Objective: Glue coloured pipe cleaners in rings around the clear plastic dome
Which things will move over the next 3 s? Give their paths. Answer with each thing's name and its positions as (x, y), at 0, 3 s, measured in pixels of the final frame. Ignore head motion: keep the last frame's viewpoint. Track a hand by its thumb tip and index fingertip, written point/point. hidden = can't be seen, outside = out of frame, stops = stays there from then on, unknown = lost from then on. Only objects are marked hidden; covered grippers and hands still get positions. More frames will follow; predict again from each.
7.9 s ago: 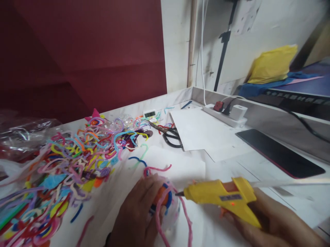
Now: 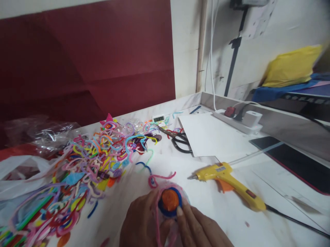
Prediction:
pink pipe cleaner: (157, 213) (168, 205)
left hand: (166, 216)/(158, 192) (173, 217)/(172, 197)

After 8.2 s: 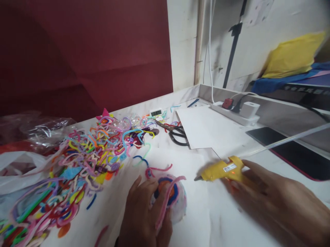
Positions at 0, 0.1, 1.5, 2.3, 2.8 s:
clear plastic dome with orange and blue rings: (171, 197) (171, 197) (168, 201) (164, 199) (162, 198)
pink pipe cleaner: (168, 193) (168, 194) (164, 191) (160, 181) (159, 175)
left hand: (164, 207)/(168, 187) (163, 206)/(168, 187) (162, 204)/(165, 186) (161, 203)/(158, 182) (162, 202)/(158, 179)

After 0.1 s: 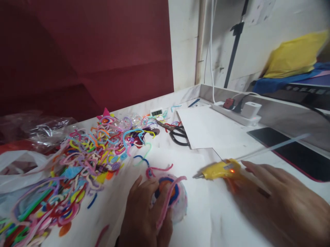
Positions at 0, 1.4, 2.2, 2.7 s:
clear plastic dome with orange and blue rings: (172, 197) (169, 201) (165, 198) (162, 197)
pink pipe cleaner: (169, 193) (165, 190) (160, 180) (160, 175)
left hand: (164, 206)/(169, 187) (162, 204)/(166, 186) (162, 202)/(159, 182) (162, 201)/(158, 179)
right hand: (240, 182)/(236, 168) (172, 196)/(171, 204) (167, 194)/(169, 203) (163, 206)/(169, 204)

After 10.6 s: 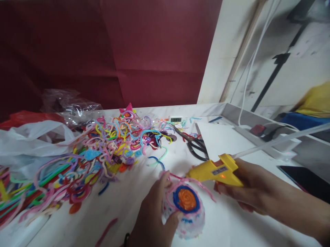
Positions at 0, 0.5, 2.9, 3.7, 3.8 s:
yellow hot glue gun: (220, 172) hidden (239, 175) stops
clear plastic dome with orange and blue rings: (186, 207) (186, 207) (186, 211) (187, 215) (187, 214)
pink pipe cleaner: (192, 180) (193, 180) (184, 194) (181, 196) (181, 195)
left hand: (172, 215)/(167, 174) (172, 214)/(166, 174) (172, 209)/(163, 170) (168, 202)/(167, 172) (168, 202)/(167, 172)

